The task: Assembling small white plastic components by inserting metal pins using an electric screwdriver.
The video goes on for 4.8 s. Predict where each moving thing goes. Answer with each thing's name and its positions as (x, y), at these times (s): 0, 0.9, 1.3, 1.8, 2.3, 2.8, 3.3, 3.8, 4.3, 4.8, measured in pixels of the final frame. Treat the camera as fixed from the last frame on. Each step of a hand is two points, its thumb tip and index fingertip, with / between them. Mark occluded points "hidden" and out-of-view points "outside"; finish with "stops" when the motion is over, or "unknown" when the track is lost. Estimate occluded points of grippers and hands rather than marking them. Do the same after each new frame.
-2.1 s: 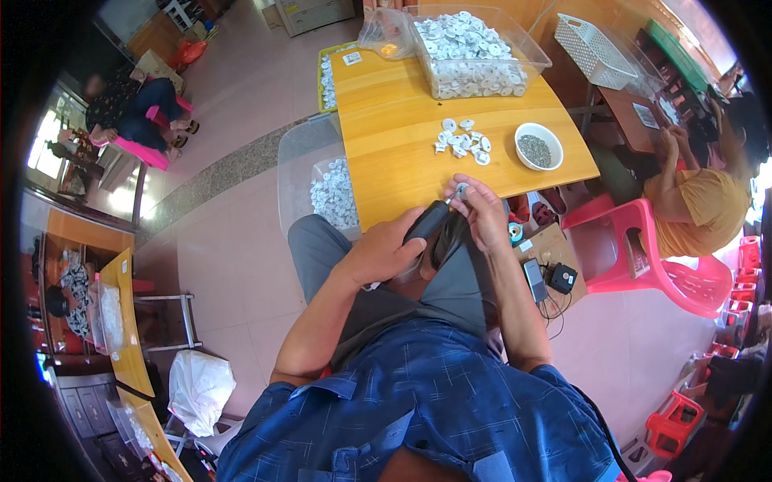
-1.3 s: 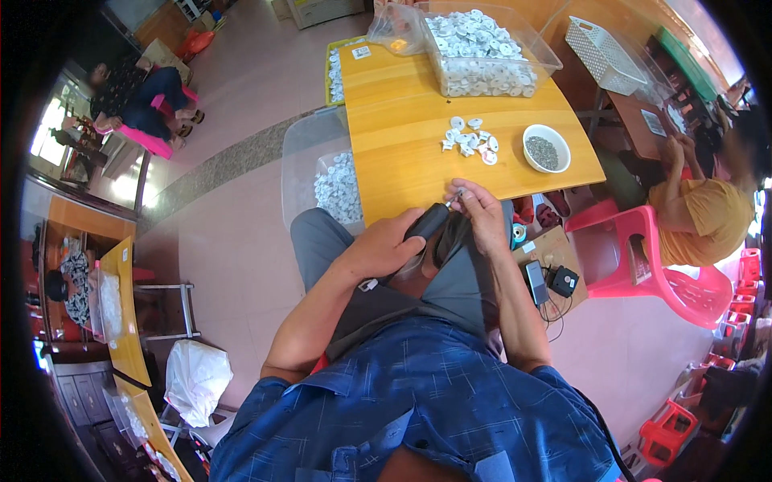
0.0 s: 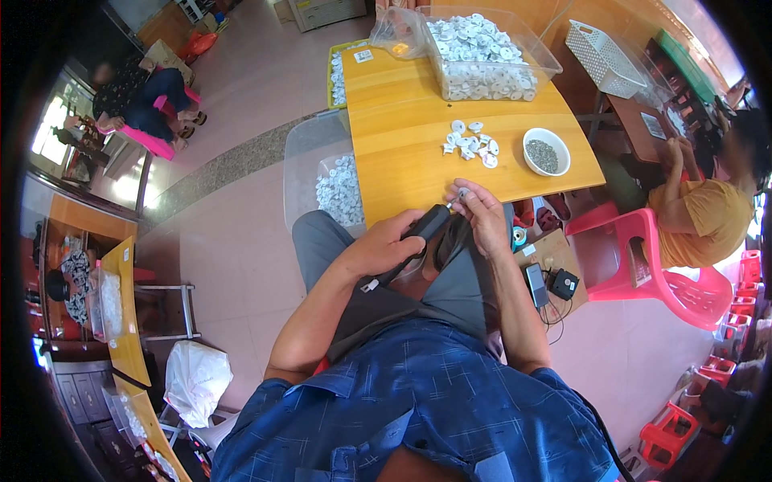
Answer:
black electric screwdriver: (421, 230) (395, 186) (402, 165) (386, 162) (423, 163) (418, 163) (422, 156) stops
small white round LED component: (462, 193) (470, 187) (472, 186) (475, 184) (476, 182) (476, 184) (471, 186) stops
left hand: (420, 244)/(428, 224) (400, 204)/(390, 175) (407, 177)/(392, 149) (394, 176)/(376, 150) (429, 165)/(409, 141) (420, 161)/(404, 138) (460, 189)/(465, 144) (463, 187)/(474, 143) (465, 189)/(478, 145) (466, 193)/(480, 148)
right hand: (468, 191)/(457, 182) (479, 189)/(468, 173) (471, 190)/(469, 172) (470, 189)/(469, 176) (487, 183)/(477, 172) (489, 183)/(476, 173) (480, 187)/(473, 175) (476, 191)/(470, 178) stops

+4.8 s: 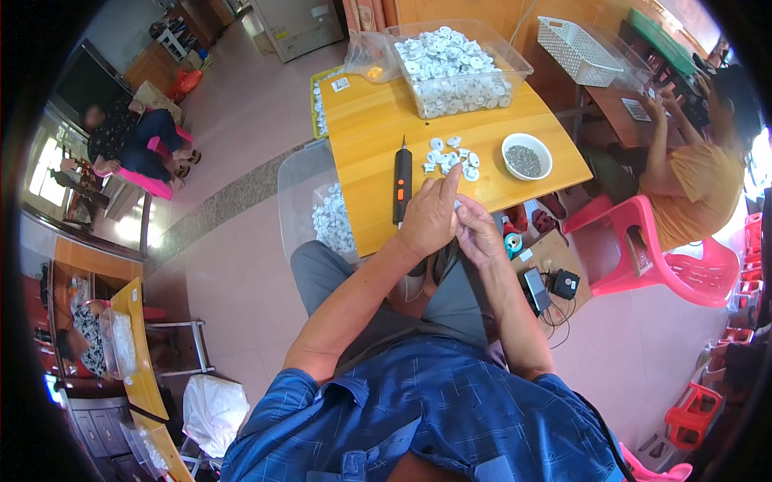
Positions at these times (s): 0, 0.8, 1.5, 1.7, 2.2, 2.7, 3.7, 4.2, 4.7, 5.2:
small white round LED component: (457, 206) (460, 199) (454, 207) (450, 209) (453, 208) (470, 213) (456, 227) stops
clear plastic bin of white components: (455, 69) (455, 69) (455, 69) (455, 69) (455, 69) (455, 69) (455, 69) (455, 69) (461, 67) (472, 73)
left hand: (450, 210)/(457, 164) (458, 210)/(461, 191) (457, 214)/(457, 198) (454, 213)/(454, 200) (454, 220)/(453, 203) (431, 182)/(426, 171) (387, 99)/(389, 78) (395, 84)/(388, 83) (456, 86)/(430, 77) (398, 43)/(378, 21)
right hand: (461, 208)/(452, 194) (473, 197)/(457, 186) (466, 203)/(453, 192) (463, 204)/(447, 193) (465, 201)/(451, 196) (477, 199)/(464, 204) (460, 221)/(451, 225) (464, 216)/(457, 221) stops

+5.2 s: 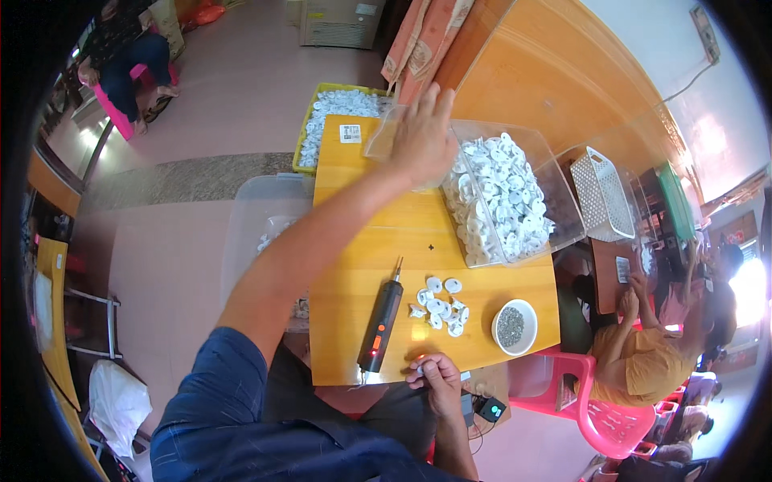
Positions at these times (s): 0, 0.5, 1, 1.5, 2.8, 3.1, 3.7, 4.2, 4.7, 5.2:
small white round LED component: (421, 368) (424, 370) (424, 367) (422, 371) (417, 359) (416, 356) (412, 357) (410, 355) (406, 358) (403, 357)
clear plastic bag with yellow piece: (404, 145) (430, 164) (425, 164) (425, 169) (424, 180) (421, 168) stops
left hand: (453, 135)/(447, 92) (428, 179)/(419, 177) (408, 133)/(411, 115) (413, 176)/(420, 164) (396, 180)/(415, 154) (499, 225)/(507, 200) (477, 251)/(470, 241) (451, 244)/(443, 235) (479, 248)/(472, 235) (491, 231)/(482, 223)
right hand: (430, 361)/(419, 364) (433, 365)/(422, 366) (433, 367)/(422, 368) (432, 366)/(421, 367) (410, 355)/(401, 353) (406, 352)/(402, 349) (404, 356)/(399, 355) stops

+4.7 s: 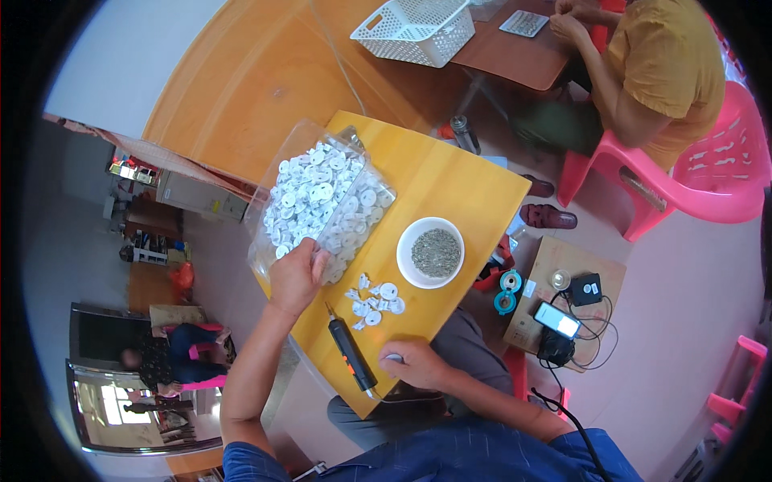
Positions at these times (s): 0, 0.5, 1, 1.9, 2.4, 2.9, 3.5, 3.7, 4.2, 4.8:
small white round LED component: (393, 358) (388, 360) (393, 360) (341, 313) (346, 250) (377, 251) (369, 230) (358, 240) (341, 325) (338, 369)
clear plastic bin of white components: (321, 202) (323, 203) (321, 195) (342, 177) (337, 175) (339, 159) (345, 167) (333, 173) stops
left hand: (326, 255)/(315, 253) (319, 235)/(311, 240) (313, 213)/(305, 222) (266, 196)/(259, 198) (268, 190)/(268, 194) (241, 166)/(243, 167) (274, 187)/(277, 188) (266, 200)/(260, 198) (307, 408)/(283, 392) (344, 431)/(331, 416)
right hand: (383, 362)/(384, 361) (380, 364)/(381, 361) (383, 362)/(383, 361) (337, 310)/(339, 311) (321, 226)/(344, 251) (366, 233)/(369, 246) (343, 203)/(360, 226) (340, 219)/(352, 238) (340, 328)/(332, 320) (337, 371)/(327, 363)

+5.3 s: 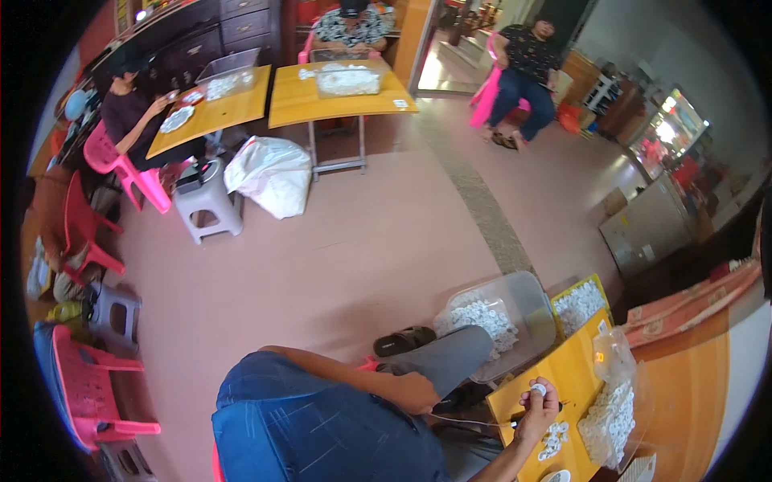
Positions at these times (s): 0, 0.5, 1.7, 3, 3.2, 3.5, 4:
small white round LED component: (538, 389) (522, 381) (552, 425) (536, 416) (530, 414) (530, 410) (528, 418)
right hand: (537, 389)/(540, 379) (522, 379)/(523, 369) (548, 431)/(559, 418) (537, 412)/(542, 406) (526, 410)/(535, 402) (526, 407)/(534, 398) (526, 413)/(532, 407)

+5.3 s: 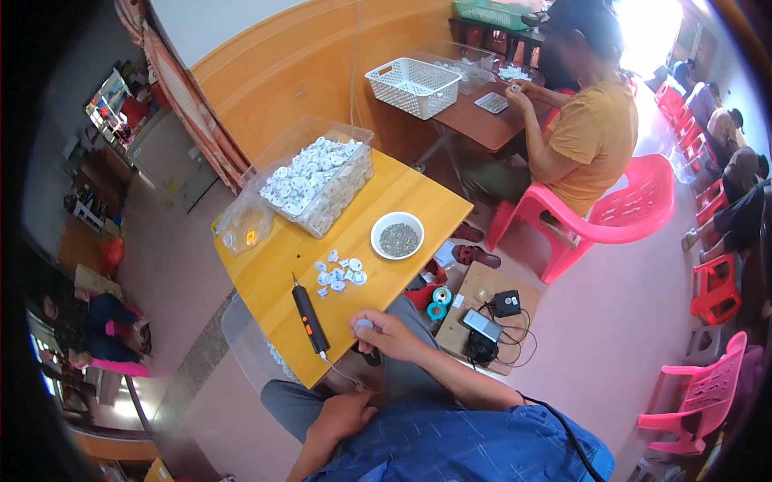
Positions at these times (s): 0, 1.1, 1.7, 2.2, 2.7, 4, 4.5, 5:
small white round LED component: (363, 324) (383, 328) (381, 317) (381, 316) (379, 314) (378, 317) hidden hidden
left hand: (373, 412)/(372, 398) (451, 367)/(455, 352) (465, 143)/(468, 103) (504, 105)/(496, 81) (509, 139)/(506, 112) (502, 140)/(513, 99) (529, 218)/(537, 212) (585, 318)/(591, 303)
right hand: (357, 329)/(352, 327) (379, 335)/(375, 328) (381, 331)/(374, 324) (379, 330)/(373, 324) (379, 326)/(373, 321) (374, 322)/(368, 317) (379, 317)/(374, 306) (377, 320)/(373, 314)

